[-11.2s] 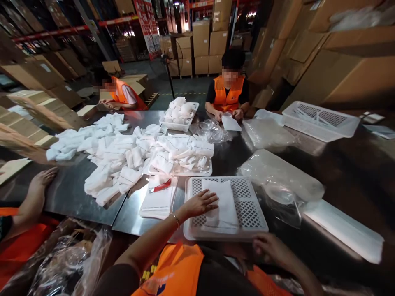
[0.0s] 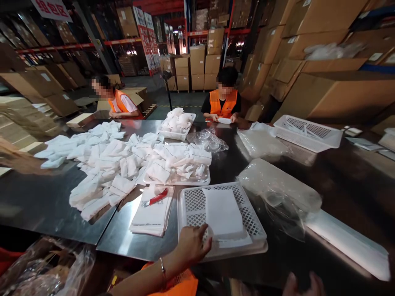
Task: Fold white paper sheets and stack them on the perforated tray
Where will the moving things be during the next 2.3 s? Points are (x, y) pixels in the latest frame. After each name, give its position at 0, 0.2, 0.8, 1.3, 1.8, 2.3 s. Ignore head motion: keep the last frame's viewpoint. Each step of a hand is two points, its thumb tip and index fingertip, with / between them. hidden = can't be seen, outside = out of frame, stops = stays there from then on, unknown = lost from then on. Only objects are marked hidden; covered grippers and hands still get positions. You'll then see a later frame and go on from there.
white paper sheet: (224, 215) (224, 215) (224, 212) (223, 214) (224, 210) (222, 198)
left hand: (209, 233)/(210, 226) (209, 220)/(222, 209) (217, 227)/(224, 222) (213, 226)/(222, 221) (215, 224)/(220, 209) (210, 203)/(214, 210)
right hand: (287, 269)/(309, 262) (252, 220)/(236, 212) (240, 224)/(229, 227) (236, 218)/(225, 220) (235, 212)/(224, 208) (241, 207)/(236, 207)

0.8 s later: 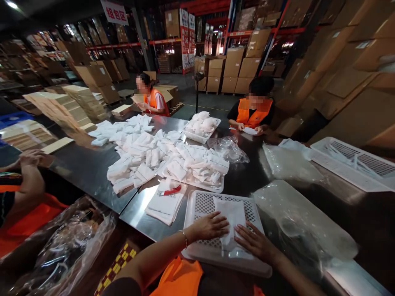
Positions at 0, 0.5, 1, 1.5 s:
white paper sheet: (231, 224) (230, 226) (231, 222) (232, 210)
left hand: (221, 235)/(229, 233) (218, 234)/(228, 232) (220, 232)/(228, 220) (219, 211)/(221, 219)
right hand: (246, 241)/(234, 239) (242, 234)/(231, 232) (243, 227)/(232, 221) (250, 225)/(246, 223)

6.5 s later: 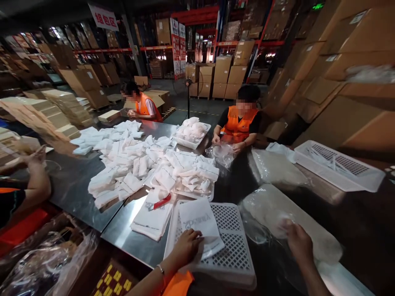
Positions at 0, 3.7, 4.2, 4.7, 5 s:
white paper sheet: (201, 226) (218, 228) (217, 231) (219, 232) (225, 234)
left hand: (196, 244)/(204, 240) (199, 242)/(200, 232) (216, 220)/(219, 220) (216, 228)/(223, 221) (212, 236)/(221, 228)

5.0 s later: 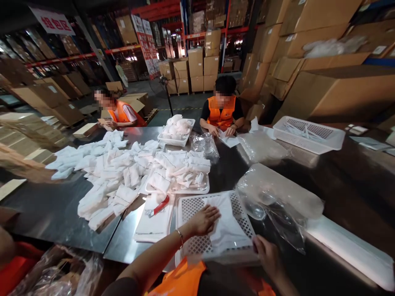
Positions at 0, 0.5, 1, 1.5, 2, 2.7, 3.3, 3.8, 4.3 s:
white paper sheet: (226, 220) (226, 225) (225, 221) (224, 221) (222, 209) (223, 213) (221, 208) (224, 207) (202, 203)
left hand: (215, 225)/(222, 216) (231, 216)/(235, 203) (210, 231)/(221, 222) (212, 240)/(220, 232) (206, 216)/(212, 222) (207, 205)/(208, 215) (222, 215)/(223, 204) (216, 209)/(212, 198) (190, 198)/(197, 202)
right hand: (253, 238)/(252, 247) (242, 235)/(247, 241) (253, 221)/(244, 217) (244, 235)/(231, 228) (241, 218)/(237, 222) (237, 210)/(237, 218) (225, 216)/(219, 204) unknown

